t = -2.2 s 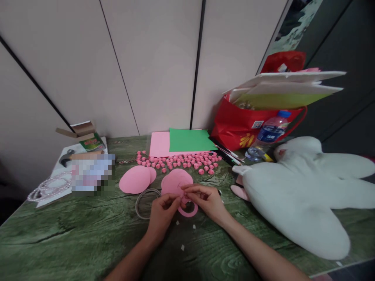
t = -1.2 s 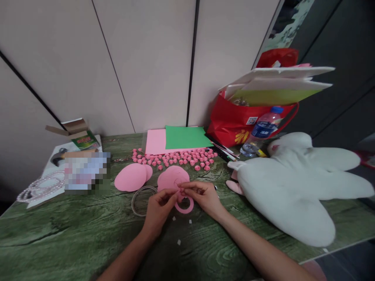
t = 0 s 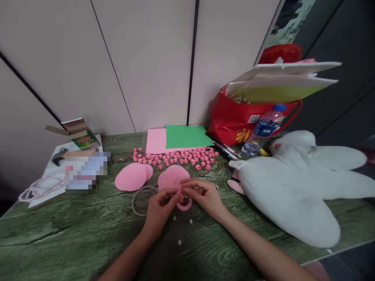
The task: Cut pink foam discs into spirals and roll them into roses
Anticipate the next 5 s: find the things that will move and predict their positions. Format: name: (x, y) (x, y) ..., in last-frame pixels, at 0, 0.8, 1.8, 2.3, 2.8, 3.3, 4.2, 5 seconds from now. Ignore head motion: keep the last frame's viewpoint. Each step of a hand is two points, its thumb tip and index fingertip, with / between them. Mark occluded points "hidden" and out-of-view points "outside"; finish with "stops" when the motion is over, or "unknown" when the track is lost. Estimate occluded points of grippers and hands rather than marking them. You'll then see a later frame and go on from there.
right hand: (185, 192)/(183, 188) (184, 193)/(183, 189) (184, 193)/(181, 192) (184, 195)/(181, 189) (184, 193)/(185, 192) (186, 190)/(182, 188) (180, 201)/(181, 193) (182, 196)/(181, 189)

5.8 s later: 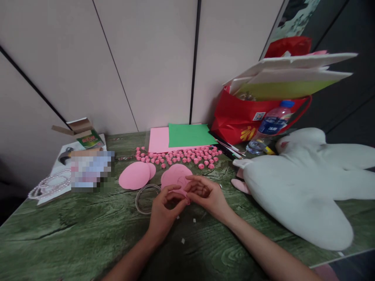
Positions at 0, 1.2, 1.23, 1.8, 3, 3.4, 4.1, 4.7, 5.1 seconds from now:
left hand: (187, 200)/(182, 189) (181, 193)/(179, 196) (180, 193)/(179, 196) (183, 195)/(181, 201) (182, 196)/(184, 194) (184, 199)/(187, 195) (180, 201)/(180, 185) (181, 199)/(173, 179) (182, 200)/(185, 190)
right hand: (188, 195)/(187, 180) (187, 202)/(181, 189) (187, 202)/(182, 190) (185, 204)/(182, 206) (184, 195)/(184, 196) (185, 196)/(186, 197) (184, 201)/(185, 203) stops

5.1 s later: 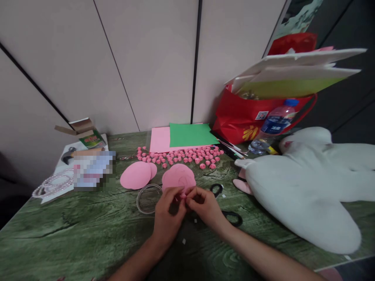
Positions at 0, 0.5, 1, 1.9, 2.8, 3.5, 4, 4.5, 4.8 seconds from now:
pink foam spiral rolled into a rose: (183, 196) (183, 198) (186, 198) (149, 177) hidden hidden hidden hidden hidden
thin roll of tape: (150, 199) (150, 199) (150, 199) (154, 202) (165, 196) stops
black-handled scissors: (219, 204) (219, 204) (219, 204) (219, 204) (226, 209) (179, 201) (188, 211) (187, 209) (197, 199)
left hand: (182, 201)/(186, 190) (183, 200)/(182, 184) (183, 202)/(190, 194) (151, 177)/(153, 168) (157, 182)/(156, 175) (152, 184)/(152, 175) (150, 183)/(148, 174) (151, 183)/(150, 174) (152, 184)/(151, 175)
right hand: (186, 200)/(187, 202) (186, 202)/(188, 204) (187, 201)/(189, 203) (163, 207)/(160, 204) (240, 215)/(216, 204) (187, 206)/(178, 187) (186, 221)/(183, 195) (180, 220)/(180, 200) (197, 203)/(193, 191)

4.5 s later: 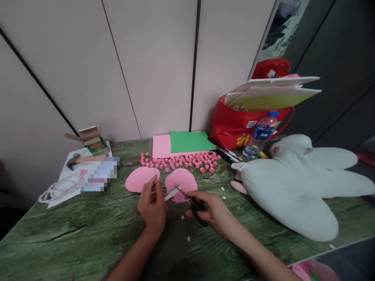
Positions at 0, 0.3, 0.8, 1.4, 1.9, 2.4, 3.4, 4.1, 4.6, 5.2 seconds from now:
pink foam spiral rolled into a rose: hidden hidden hidden (176, 187) (177, 185) (183, 189) (180, 185) (180, 187) stops
black-handled scissors: (193, 203) (201, 195) (220, 189) hidden hidden (223, 189) stops
left hand: (159, 183)/(157, 175) (159, 184)/(158, 176) (169, 187)/(171, 179) (176, 191)/(179, 184) (178, 189)/(179, 184) (183, 193)/(186, 188) (179, 190)/(181, 184) (180, 193)/(182, 185) (180, 194)/(183, 187) (181, 194)/(184, 188)
right hand: (186, 216)/(184, 199) (200, 202)/(196, 191) (230, 192)/(217, 191) (210, 193)/(209, 195) (209, 188)/(209, 194) (186, 189)/(188, 193) (185, 186)/(180, 186) (183, 187)/(180, 190) unknown

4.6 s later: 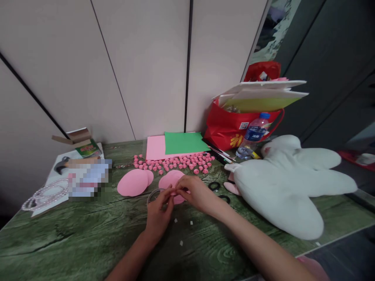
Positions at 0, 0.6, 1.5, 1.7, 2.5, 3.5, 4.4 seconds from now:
pink foam spiral rolled into a rose: (174, 192) (175, 192) (176, 192) (176, 192) (175, 195) (176, 195) (187, 171)

